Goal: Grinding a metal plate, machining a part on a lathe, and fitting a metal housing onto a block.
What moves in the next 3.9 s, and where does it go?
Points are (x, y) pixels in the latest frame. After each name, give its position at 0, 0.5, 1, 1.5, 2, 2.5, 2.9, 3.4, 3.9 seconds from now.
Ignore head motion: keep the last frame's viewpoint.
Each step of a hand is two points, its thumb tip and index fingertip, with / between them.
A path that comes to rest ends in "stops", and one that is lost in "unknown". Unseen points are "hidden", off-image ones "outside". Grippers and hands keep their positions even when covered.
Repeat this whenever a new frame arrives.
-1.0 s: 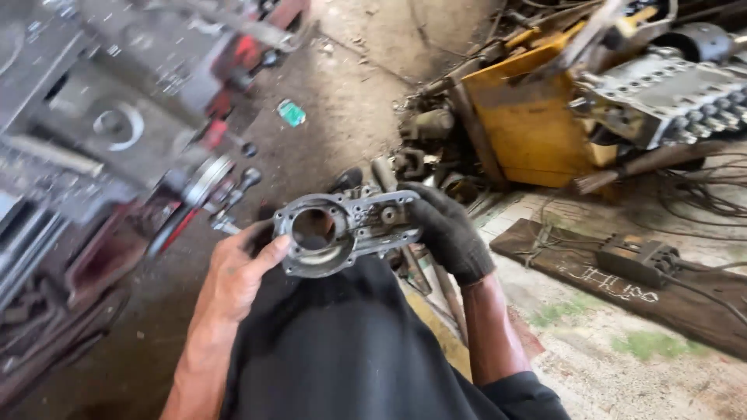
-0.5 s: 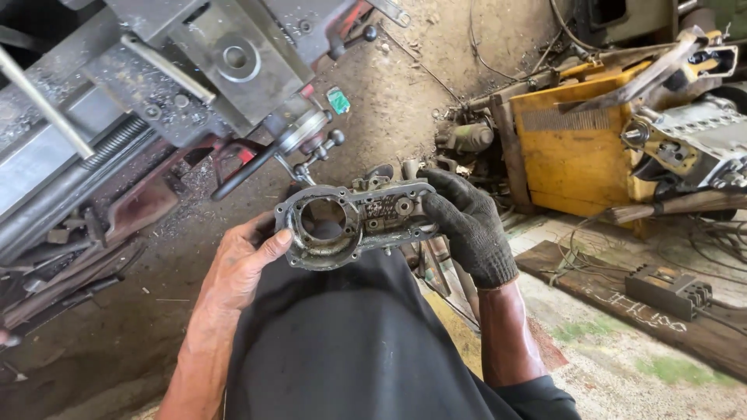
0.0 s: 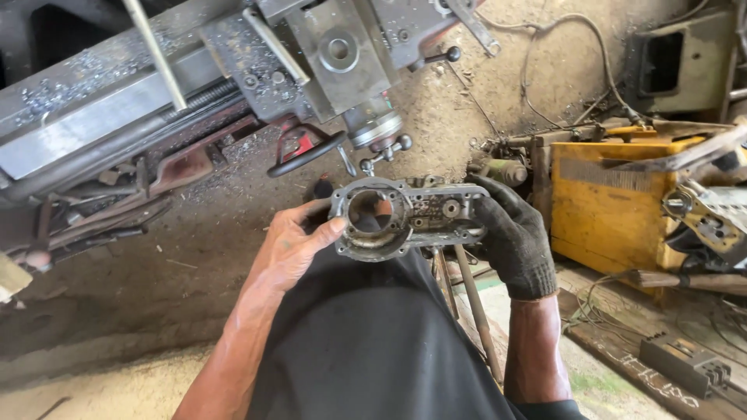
grey metal housing: (406, 217) (409, 220) (406, 225) (417, 231) (594, 249) (658, 239) (654, 213) (660, 212) (651, 214)
left hand: (350, 221)/(348, 203) (355, 229)/(346, 198) (353, 230)/(344, 201) (362, 236)/(357, 205) (559, 221)/(580, 191) (671, 210)/(701, 207) (660, 188)/(683, 193) (670, 188)/(699, 196) (662, 188)/(696, 196)
right hand: (473, 199)/(469, 177) (479, 203)/(474, 182) (474, 208)/(471, 184) (496, 235)/(494, 198) (621, 303)/(628, 271) (628, 266)/(648, 262) (634, 233)/(641, 238) (641, 229)/(642, 238) (628, 237)/(625, 243)

